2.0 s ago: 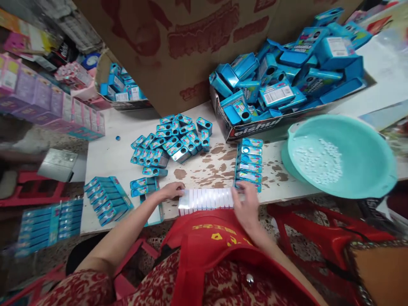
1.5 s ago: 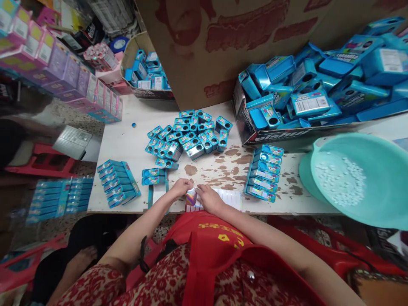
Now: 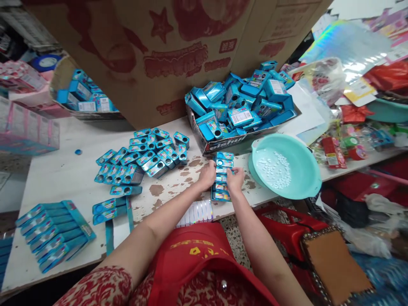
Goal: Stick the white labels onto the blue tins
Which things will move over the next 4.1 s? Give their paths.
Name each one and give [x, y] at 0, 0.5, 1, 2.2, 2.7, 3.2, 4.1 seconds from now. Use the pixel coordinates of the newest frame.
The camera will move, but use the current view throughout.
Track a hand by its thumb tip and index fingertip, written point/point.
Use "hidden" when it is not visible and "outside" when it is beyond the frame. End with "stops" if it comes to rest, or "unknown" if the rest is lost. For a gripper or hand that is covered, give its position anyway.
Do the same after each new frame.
holographic sheet of white labels: [193, 213] [193, 213] [186, 216] [187, 214] [187, 214] [187, 214] [192, 241]
left hand: [215, 169]/[216, 167] [168, 192]/[166, 193] [159, 212]/[155, 213] [212, 162]/[214, 160] [213, 165]/[213, 164] [191, 191]/[184, 195] [191, 243]/[188, 218]
right hand: [230, 169]/[233, 169] [234, 169]/[238, 166] [162, 214]/[158, 211] [224, 162]/[226, 164] [227, 163]/[231, 161] unknown

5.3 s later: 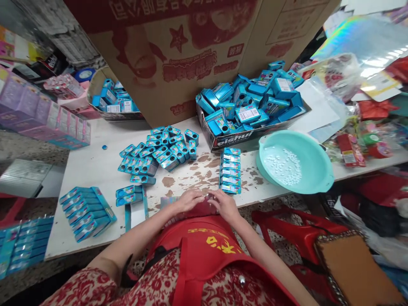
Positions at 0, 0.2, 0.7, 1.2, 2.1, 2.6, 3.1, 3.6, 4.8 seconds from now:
left hand: [206, 197]/[201, 204] [205, 197]/[199, 204] [200, 200]/[193, 205] [187, 198]/[179, 204] [169, 197]/[171, 193] [166, 200]/[167, 199] [164, 197]/[160, 203] [183, 194]/[182, 190] [202, 197]/[200, 202]
right hand: [209, 198]/[207, 192] [209, 197]/[209, 196] [210, 196]/[212, 200] [202, 196]/[202, 193] [201, 193]/[202, 197] [202, 193]/[203, 198] [208, 194]/[207, 197] [210, 194]/[208, 195] [206, 196]/[205, 199]

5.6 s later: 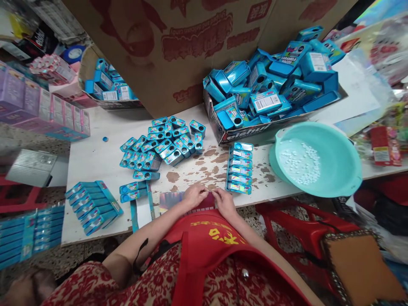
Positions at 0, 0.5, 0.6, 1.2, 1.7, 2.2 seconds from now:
small white label: hidden hidden hidden [218, 190] [236, 161] [239, 144]
left hand: [206, 191]/[208, 194] [205, 190]/[206, 195] [205, 190]/[205, 194] [211, 183]/[214, 180] [229, 161]/[231, 160] [231, 143]/[232, 142]
right hand: [214, 192]/[210, 192] [212, 196]/[205, 190] [212, 197]/[207, 193] [224, 192]/[226, 196] [241, 161]/[242, 164] [245, 143]/[245, 145]

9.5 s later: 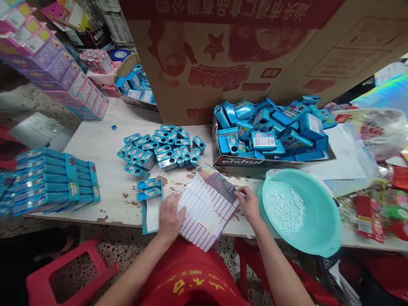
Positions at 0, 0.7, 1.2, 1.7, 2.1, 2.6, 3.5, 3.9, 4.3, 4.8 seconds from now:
small white label: hidden hidden hidden [242, 200] [198, 197] [144, 199] [150, 198] [150, 194] stops
left hand: [182, 206]/[181, 197] [229, 180]/[227, 184] [232, 181]/[230, 186] [236, 178]/[237, 176] [196, 198]/[195, 200] [140, 200]/[140, 201] [143, 205]/[142, 200] [144, 213]/[146, 204] [206, 192]/[210, 186] [230, 183]/[229, 185]
right hand: [237, 191]/[238, 193] [235, 186]/[235, 181] [238, 195]/[236, 184] [251, 200]/[251, 203] [202, 196]/[205, 198] [150, 196]/[153, 197] [151, 194]/[161, 190] [186, 186]/[190, 181] [228, 186]/[231, 186] [232, 188]/[233, 182]

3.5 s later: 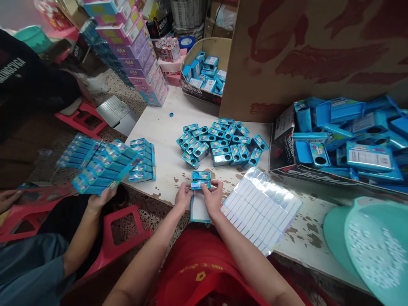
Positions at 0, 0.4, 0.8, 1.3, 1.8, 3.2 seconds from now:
left hand: [192, 189]/[191, 184] [195, 197]/[196, 190] [262, 195]/[267, 190] [293, 193]/[290, 195] [295, 196]/[289, 199] [191, 178]/[190, 182]
right hand: [203, 181]/[212, 181] [241, 183]/[245, 179] [286, 195]/[289, 196] [295, 199]/[298, 192] [303, 202]/[297, 202] [202, 176]/[206, 174]

